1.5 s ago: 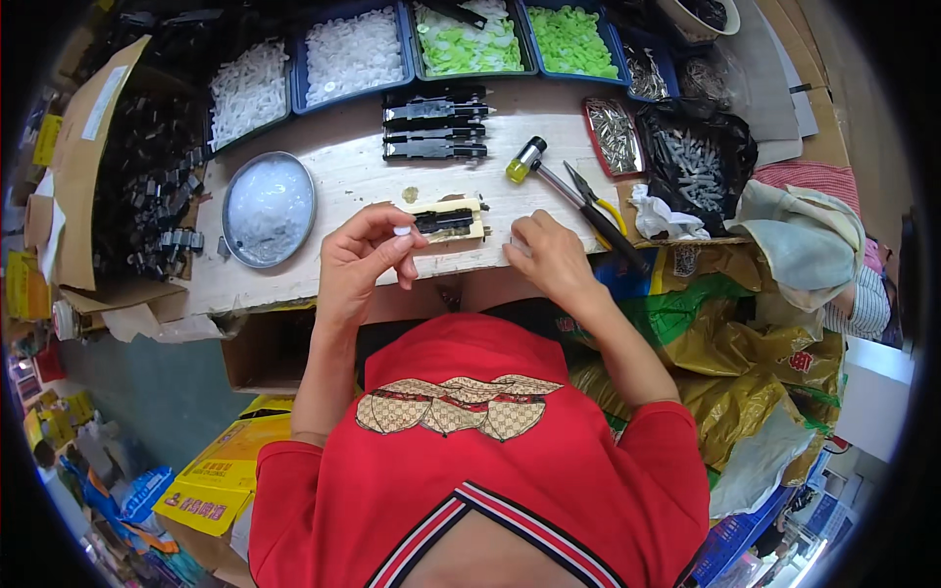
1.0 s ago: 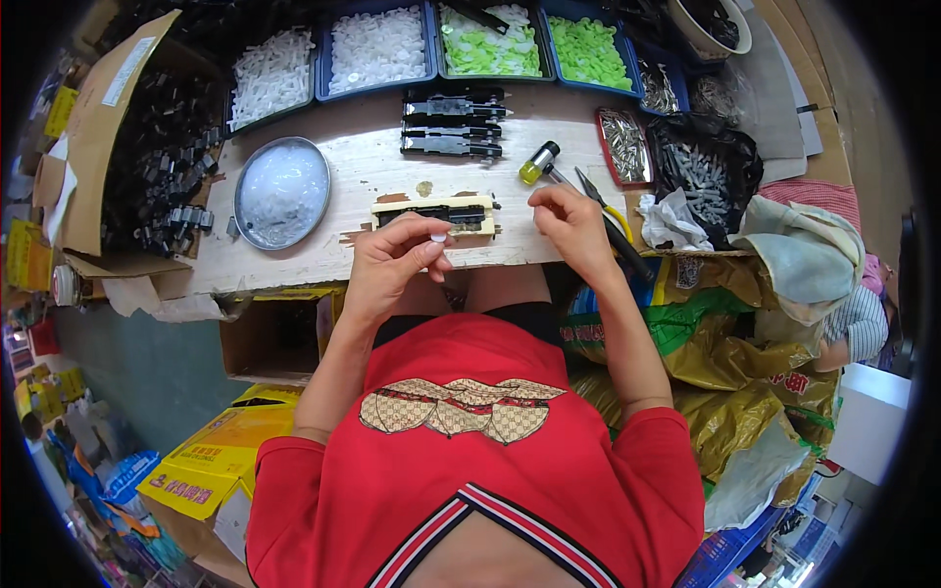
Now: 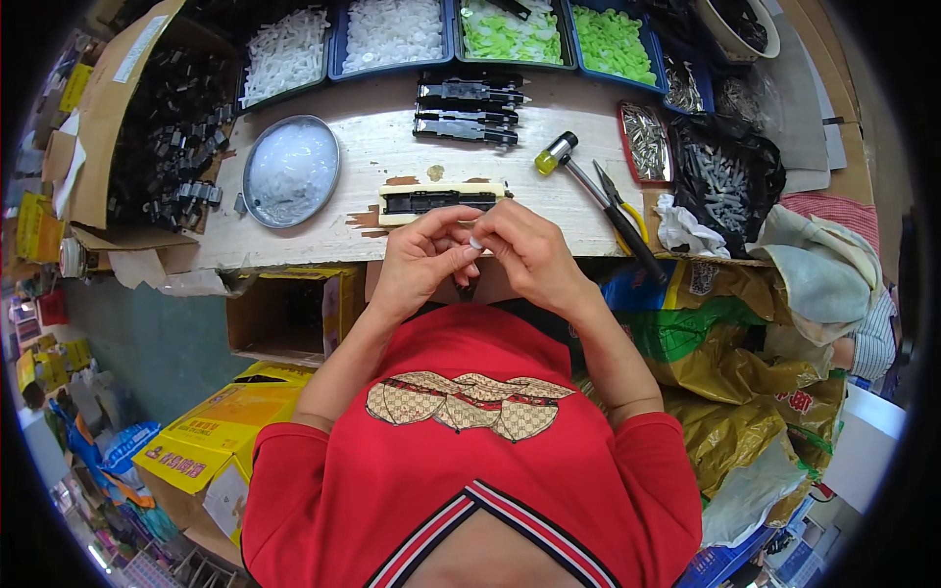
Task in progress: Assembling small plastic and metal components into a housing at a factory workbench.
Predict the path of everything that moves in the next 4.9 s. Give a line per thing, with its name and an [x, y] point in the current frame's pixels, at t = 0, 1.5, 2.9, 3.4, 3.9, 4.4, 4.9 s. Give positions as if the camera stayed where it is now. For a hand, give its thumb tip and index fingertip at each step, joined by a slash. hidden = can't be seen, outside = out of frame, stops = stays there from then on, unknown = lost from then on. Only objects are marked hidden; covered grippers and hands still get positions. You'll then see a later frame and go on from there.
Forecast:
small white plastic wheel: [475, 243] [446, 214] hidden hidden hidden hidden hidden
small metal clip: [240, 204] [244, 193] [396, 196] stops
left hand: [474, 250]/[476, 214] [255, 200]/[250, 182] [403, 198]/[402, 190] [410, 207]/[414, 191] [423, 206]/[412, 195] [496, 297]/[499, 299] [492, 250]/[521, 250]
right hand: [486, 241]/[485, 234] [455, 214]/[455, 213] [448, 206]/[447, 200] [442, 199]/[427, 192] [511, 170]/[502, 168] [533, 202]/[506, 181] [522, 257]/[512, 230]

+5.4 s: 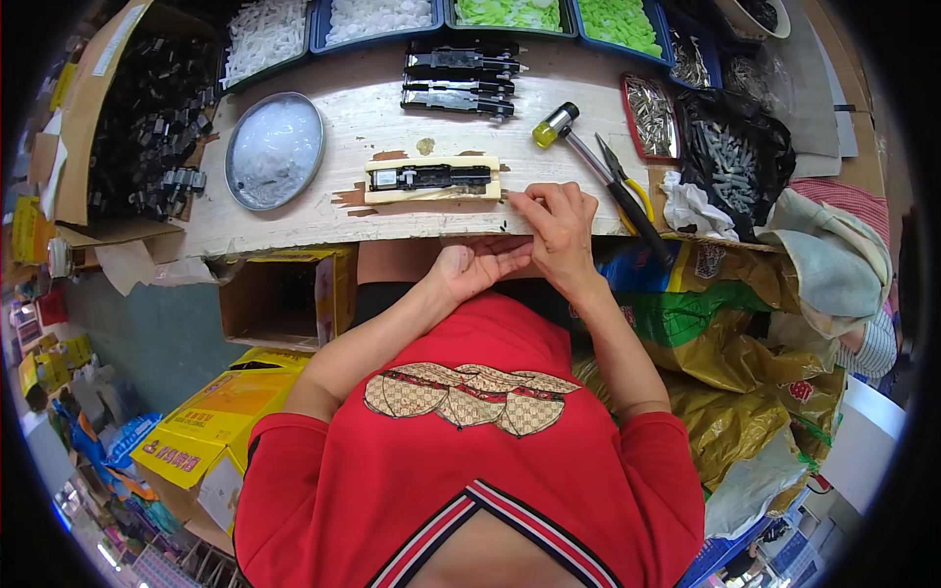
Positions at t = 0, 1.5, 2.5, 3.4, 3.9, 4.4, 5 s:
left hand: [479, 218]/[514, 218] [486, 238]/[506, 235] [389, 272]/[435, 269] [253, 272]/[251, 268] [390, 121]/[388, 115] [467, 9]/[473, 9] outside
right hand: [534, 222]/[516, 198] [543, 246]/[526, 231] [520, 262]/[500, 253] [506, 247]/[492, 237] [582, 172]/[578, 158] [655, 132]/[658, 130] [665, 126]/[663, 123]

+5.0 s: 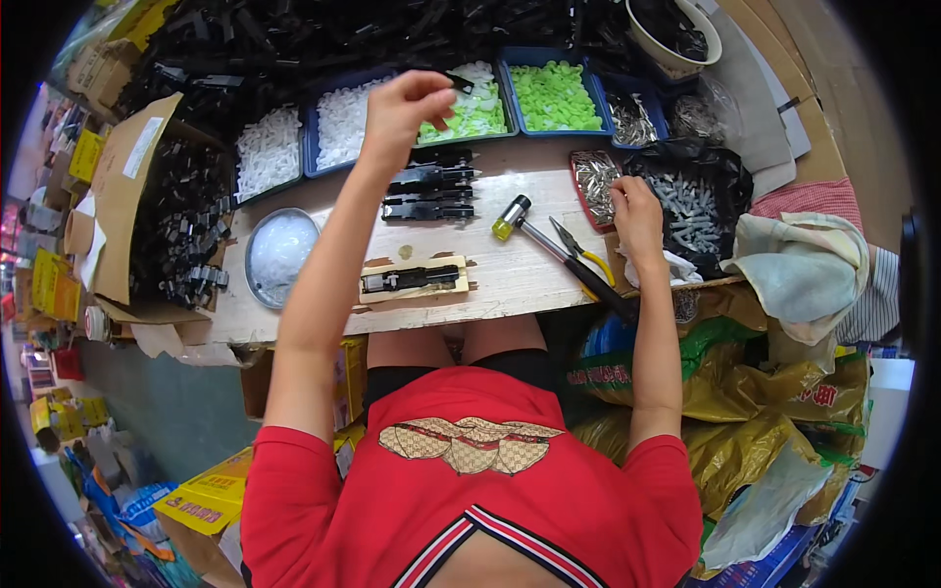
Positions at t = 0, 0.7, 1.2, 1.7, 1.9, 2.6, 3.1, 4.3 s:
small pale green plastic wheel: [454, 93] [432, 283] [422, 281] [425, 276] hidden hidden hidden hidden
left hand: [451, 94]/[452, 89] [424, 283]/[427, 277] [414, 283]/[421, 279] [393, 284]/[391, 255] [398, 293]/[396, 262] [404, 284]/[402, 267] [538, 127]/[537, 122] [510, 212]/[518, 190]
right hand: [615, 191]/[613, 188] [457, 268]/[444, 266] [441, 277]/[432, 269] [440, 278]/[433, 273] [419, 281]/[417, 277] [432, 273]/[425, 266] [578, 199]/[577, 194] [532, 214]/[523, 201]

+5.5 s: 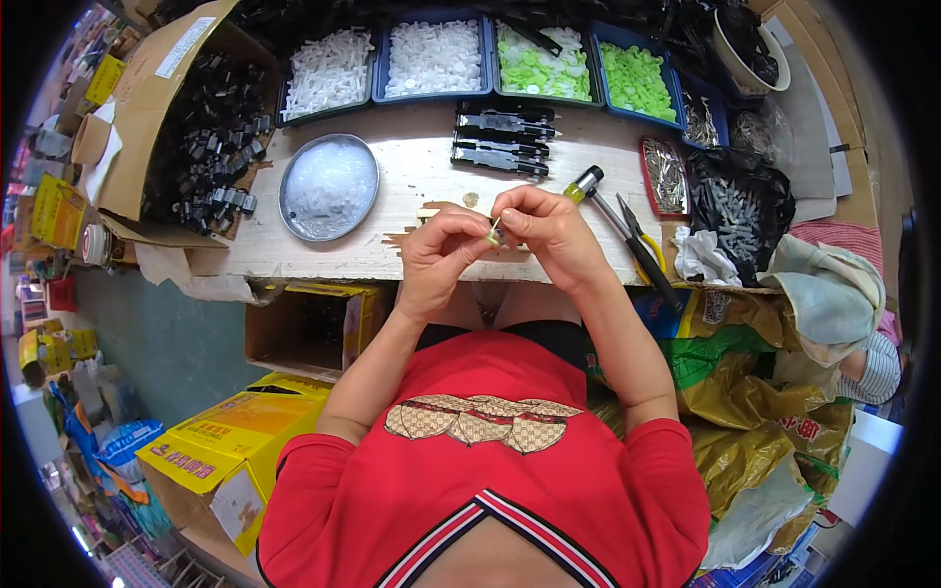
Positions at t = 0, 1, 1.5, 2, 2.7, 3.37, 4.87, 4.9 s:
small green plastic wheel: [493, 237] [490, 225] [485, 226] hidden hidden [475, 228] stops
left hand: [487, 245]/[484, 232] [479, 233]/[481, 224] [472, 237]/[471, 226] [466, 237]/[463, 232] [475, 237]/[477, 223] [367, 113]/[357, 97] [314, 220]/[320, 206] [314, 218]/[319, 205]
right hand: [506, 213]/[497, 211] [507, 235]/[506, 225] [504, 235]/[508, 235] [486, 231]/[488, 230] [518, 218]/[518, 212] [731, 236]/[736, 220] [736, 207]/[738, 203] [735, 207]/[736, 202]

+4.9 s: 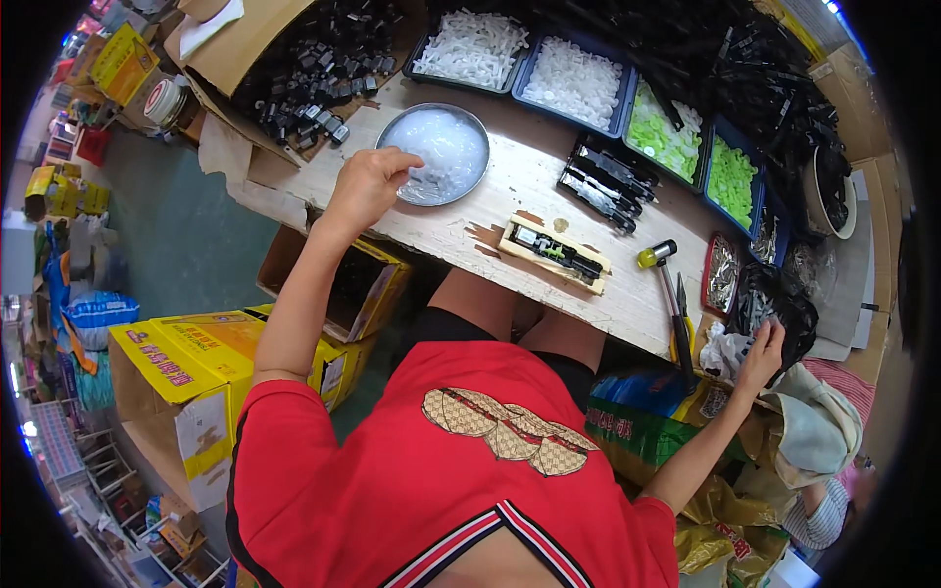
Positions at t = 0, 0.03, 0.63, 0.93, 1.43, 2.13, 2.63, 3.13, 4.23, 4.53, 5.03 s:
small white plastic rod: [418, 166] [418, 166] [451, 178] [471, 185] [509, 200] [538, 217] hidden hidden hidden hidden hidden
grey plastic stem piece: hidden hidden hidden [702, 278] [566, 240] [563, 230] [571, 256] [586, 267] [580, 263] stops
left hand: [405, 178]/[417, 167] [406, 176]/[417, 165] [442, 185]/[445, 177] [427, 177]/[430, 169] [498, 203]/[503, 191] [531, 219]/[536, 208] [542, 258]/[558, 246] [548, 258]/[557, 234] [549, 257]/[550, 253] stops
right hand: [768, 323]/[770, 320] [767, 322]/[769, 318] [725, 295]/[729, 290] [704, 290]/[708, 277] [569, 257]/[576, 240] [569, 250]/[577, 233] [582, 264]/[570, 257] [604, 279]/[599, 276] [594, 271]/[599, 271] [689, 221]/[690, 223] [778, 195]/[792, 189]

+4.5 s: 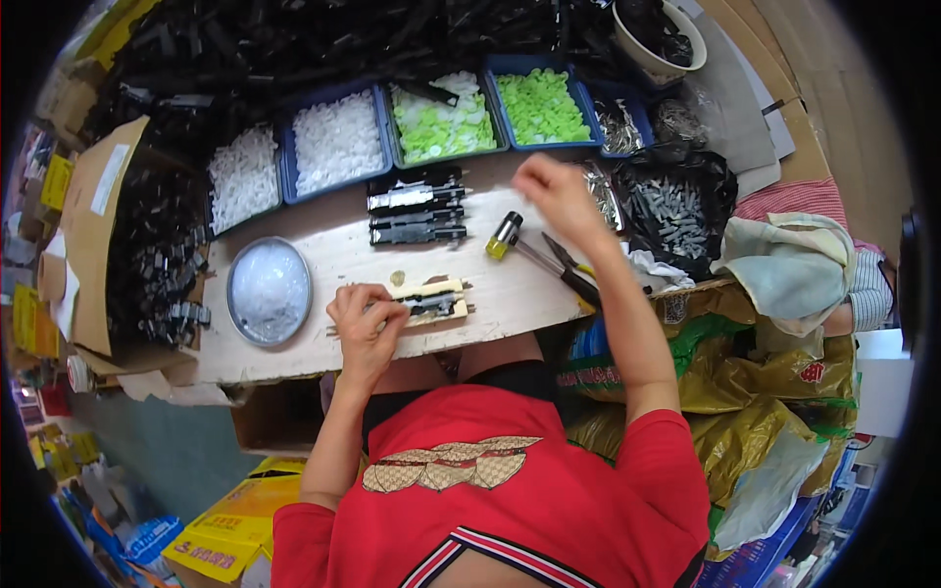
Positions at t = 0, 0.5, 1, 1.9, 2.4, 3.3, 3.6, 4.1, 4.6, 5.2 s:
yellow-faced mallet with black handle: [557, 272] [557, 272] [557, 272] [559, 270] [518, 321] [513, 318] [506, 320] [471, 306] [443, 303] [543, 273]
black plastic housing cover: hidden hidden [431, 294] [409, 303] stops
left hand: [403, 316]/[400, 313] [404, 315]/[400, 309] [398, 323]/[393, 296] [374, 319]/[392, 298] [367, 326]/[407, 301] [390, 321]/[404, 301] [375, 317]/[403, 293] [377, 320]/[380, 276] [431, 347]/[434, 321] [382, 317]/[393, 294]
right hand: [516, 181]/[521, 181] [603, 80]/[614, 63] [436, 311]/[429, 275] [547, 264]/[545, 245] [493, 310]/[491, 292] [483, 309]/[488, 296] [477, 312]/[478, 295] [439, 295]/[444, 285] [405, 298]/[409, 286] [509, 249]/[512, 233]

